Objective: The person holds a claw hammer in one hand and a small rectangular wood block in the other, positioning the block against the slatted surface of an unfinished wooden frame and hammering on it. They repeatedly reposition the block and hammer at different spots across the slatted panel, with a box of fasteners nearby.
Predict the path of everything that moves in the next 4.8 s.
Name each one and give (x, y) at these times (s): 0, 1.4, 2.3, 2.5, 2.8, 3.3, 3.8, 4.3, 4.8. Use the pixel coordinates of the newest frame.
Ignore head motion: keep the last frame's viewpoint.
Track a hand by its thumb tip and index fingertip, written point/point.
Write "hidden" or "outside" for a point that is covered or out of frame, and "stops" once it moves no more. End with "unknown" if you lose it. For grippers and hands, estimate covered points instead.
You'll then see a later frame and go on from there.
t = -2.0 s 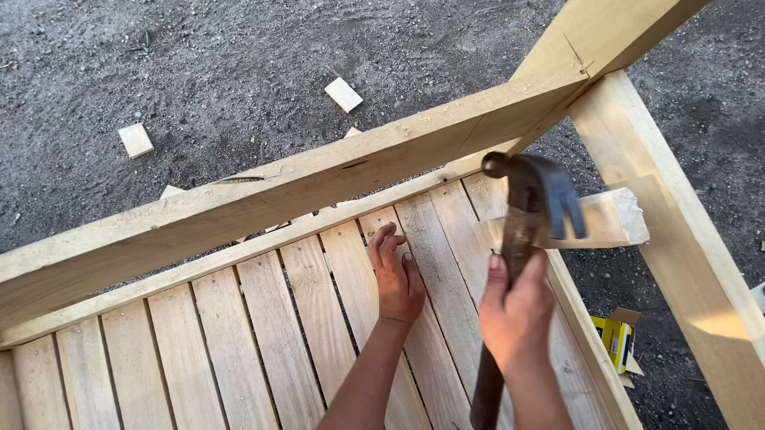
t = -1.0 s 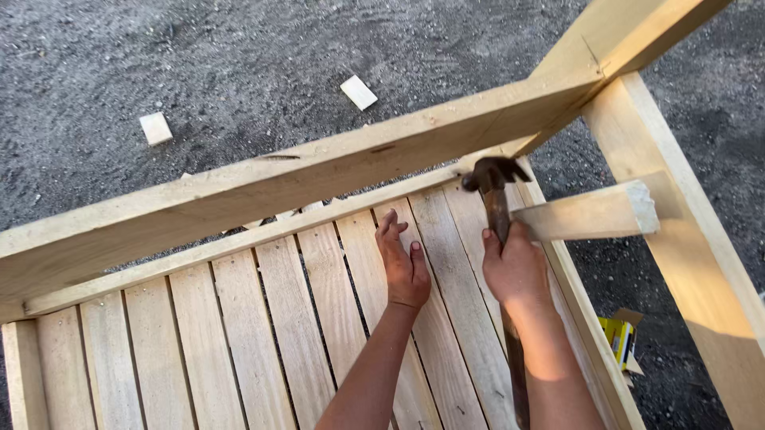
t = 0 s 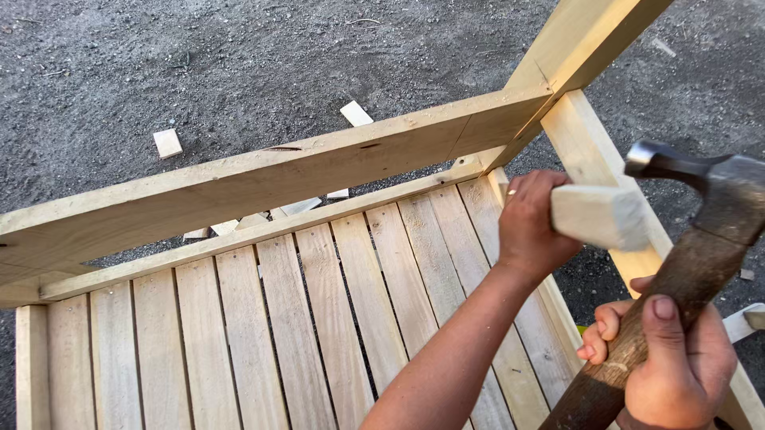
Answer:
claw hammer with wooden handle: (691, 275) (659, 276) (667, 327) (646, 265) (527, 245) (468, 240) (482, 244) (528, 253) (512, 249)
tapered pale wood block: (571, 211) (518, 220) (557, 189) (491, 177) (437, 244) (401, 278) (401, 271) (382, 229) (376, 228)
left hand: (572, 215)/(563, 186) (515, 236)/(508, 215) (565, 218)/(550, 180) (498, 184)/(483, 169) (451, 243)/(428, 229) (414, 270)/(394, 248) (411, 263)/(393, 242) (387, 234)/(378, 215) (378, 232)/(369, 214)
right hand: (661, 298)/(644, 286) (645, 307)/(651, 300) (692, 299)/(657, 288) (637, 282)/(620, 272) (505, 265)/(507, 254) (451, 274)/(452, 254) (467, 280)/(467, 255) (518, 281)/(526, 264) (504, 272)/(503, 270)

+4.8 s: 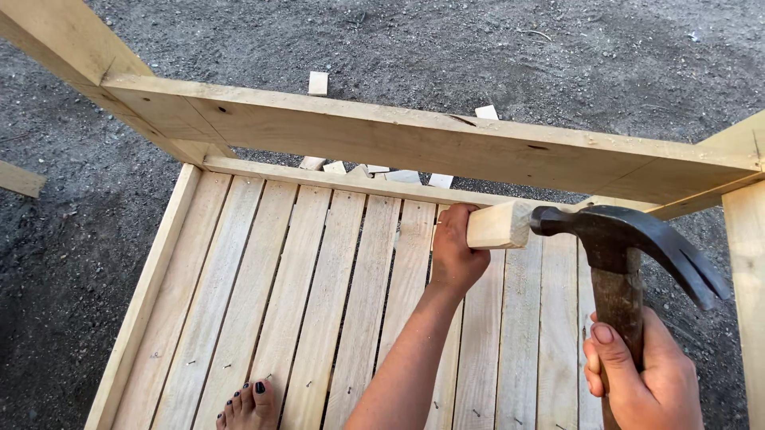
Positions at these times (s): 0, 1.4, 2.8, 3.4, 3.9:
claw hammer with wooden handle: (618, 311) (622, 315) (665, 332) (613, 319) (660, 328)
tapered pale wood block: (484, 228) (474, 228) (504, 254) (489, 233) (501, 251)
left hand: (478, 233)/(480, 213) (467, 236)/(473, 215) (500, 256)/(508, 237) (480, 240)/(486, 215) (503, 273)/(496, 240)
right hand: (599, 328)/(595, 326) (598, 327)/(600, 331) (667, 340)/(634, 333) (621, 322)/(600, 324) (657, 336)/(628, 332)

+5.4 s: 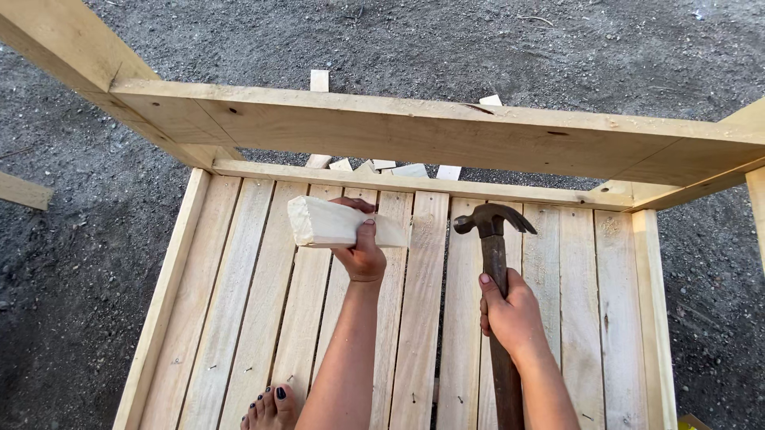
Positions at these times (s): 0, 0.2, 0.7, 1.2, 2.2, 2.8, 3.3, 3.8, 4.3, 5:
claw hammer with wooden handle: (495, 272) (482, 268) (493, 274) (489, 275) (512, 265) (497, 264) (488, 266) (487, 262) (482, 250) (477, 251)
tapered pale wood block: (347, 226) (338, 225) (352, 228) (370, 246) (330, 253) (361, 217) (370, 218) (385, 221) (379, 221) (386, 224)
left hand: (369, 225)/(354, 202) (362, 226)/(346, 205) (375, 229)/(362, 207) (391, 246)/(381, 224) (357, 245)/(341, 227) (388, 222)/(381, 199) (394, 226)/(390, 206) (407, 227)/(398, 203) (403, 226)/(405, 213) (408, 230)/(405, 215)
right hand: (480, 275)/(484, 288) (470, 272)/(475, 284) (485, 268)/(477, 278) (484, 268)/(475, 278) (499, 268)/(503, 276) (484, 268)/(486, 278) (474, 270)/(479, 281) (474, 268)/(480, 278) (465, 251)/(482, 250) (461, 253)/(475, 255)

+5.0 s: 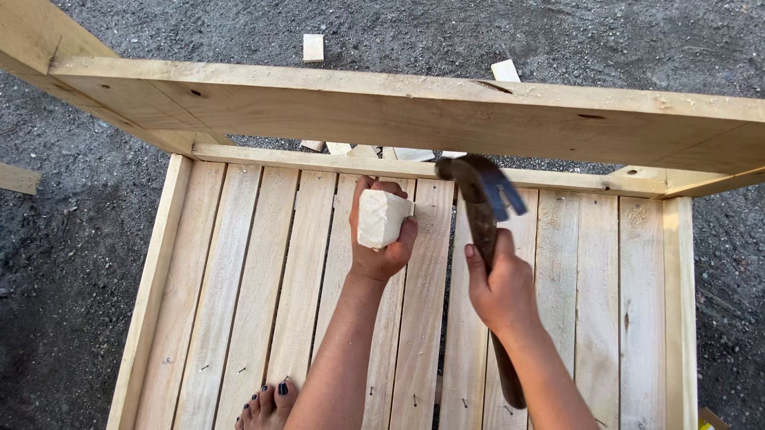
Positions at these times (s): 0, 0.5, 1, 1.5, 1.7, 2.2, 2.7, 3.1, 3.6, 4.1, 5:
claw hammer with wooden handle: (485, 242) (457, 233) (458, 228) (579, 272) (613, 278) outside outside (726, 315) outside outside (706, 305)
tapered pale wood block: (385, 216) (344, 213) (320, 211) (445, 238) (523, 229) (591, 247) (592, 239) (569, 209) (569, 240) (510, 189) (553, 214)
left hand: (409, 222)/(406, 206) (381, 214)/(377, 199) (356, 211)/(341, 190) (473, 230)/(463, 213) (526, 239)/(517, 211) (593, 262)/(607, 228) (607, 260)/(601, 221) (597, 241)/(564, 196) (611, 265)/(598, 221) (542, 216)/(510, 176) (537, 230)/(535, 197)
right hand: (467, 246)/(483, 247) (451, 239)/(470, 241) (449, 233)/(467, 241) (566, 274)/(564, 285) (596, 284)/(590, 293) outside outside (696, 337)/(694, 345) outside outside (708, 316)/(668, 307)

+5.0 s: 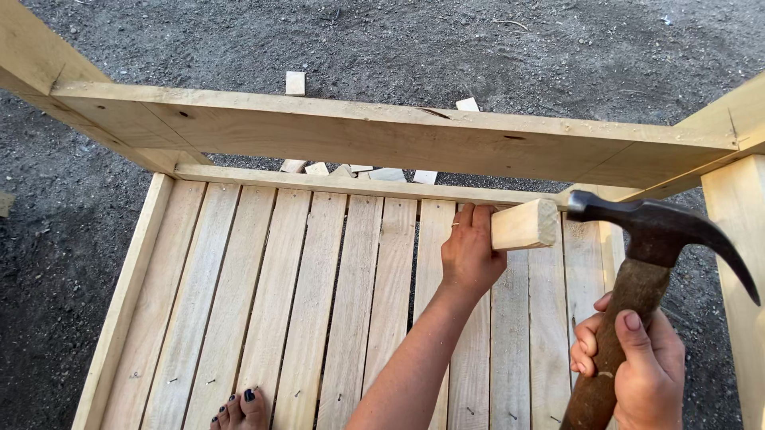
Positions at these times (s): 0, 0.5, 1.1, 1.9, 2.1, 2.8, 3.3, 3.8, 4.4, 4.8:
claw hammer with wooden handle: (632, 302) (628, 305) (635, 298) (567, 290) (552, 288) (500, 244) (509, 246) (525, 250) (495, 245) (483, 239)
tapered pale wood block: (507, 228) (461, 238) (523, 249) (489, 258) (491, 259) (491, 275) (491, 279) (483, 272) (475, 275) (464, 284)
left hand: (494, 243)/(491, 213) (470, 242)/(466, 219) (545, 276)/(536, 232) (499, 259)/(491, 235) (501, 263)/(489, 235) (503, 273)/(473, 245) (501, 272)/(471, 247) (495, 268)/(468, 242) (486, 266)/(460, 243) (471, 266)/(454, 251)
right hand: (632, 310)/(605, 307) (629, 308)/(601, 311) (627, 311)/(608, 310) (558, 292)/(547, 297) (544, 296)/(534, 299) (490, 254)/(504, 253) (495, 247)/(509, 244) (511, 253)/(523, 254) (488, 246)/(501, 243) (474, 240)/(489, 241)

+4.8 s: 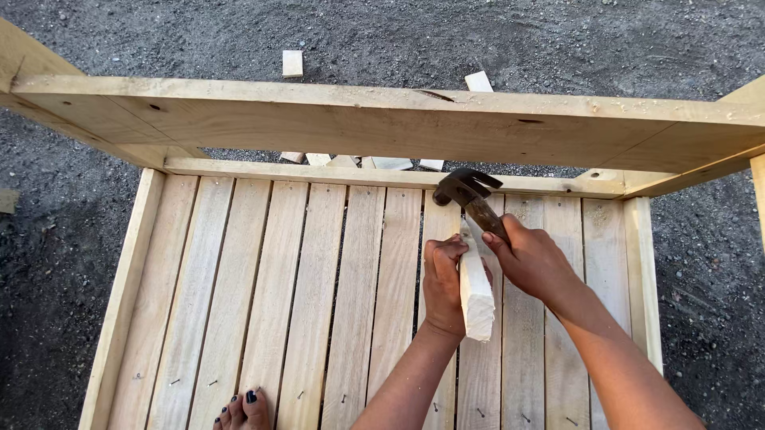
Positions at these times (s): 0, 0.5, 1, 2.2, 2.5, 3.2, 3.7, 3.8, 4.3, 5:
claw hammer with wooden handle: (495, 229) (502, 230) (613, 276) (747, 350) (746, 278) outside outside outside outside outside
tapered pale wood block: (473, 279) (470, 281) (495, 323) (574, 239) (571, 238) (617, 255) (594, 261) (614, 256) (602, 243) (604, 245)
left hand: (482, 259)/(463, 245) (477, 259)/(462, 246) (509, 294)/(504, 289) (574, 247)/(570, 223) (567, 244)/(567, 225) (637, 295)/(601, 243) (633, 295)/(614, 248) (646, 291)/(627, 236) (601, 265)/(600, 221) (629, 270)/(617, 221)
right hand: (484, 231)/(501, 231) (493, 236)/(509, 245) (607, 279)/(592, 288) (734, 377)/(737, 370) (723, 289)/(706, 275) (764, 286)/outside outside outside/(758, 318) outside outside

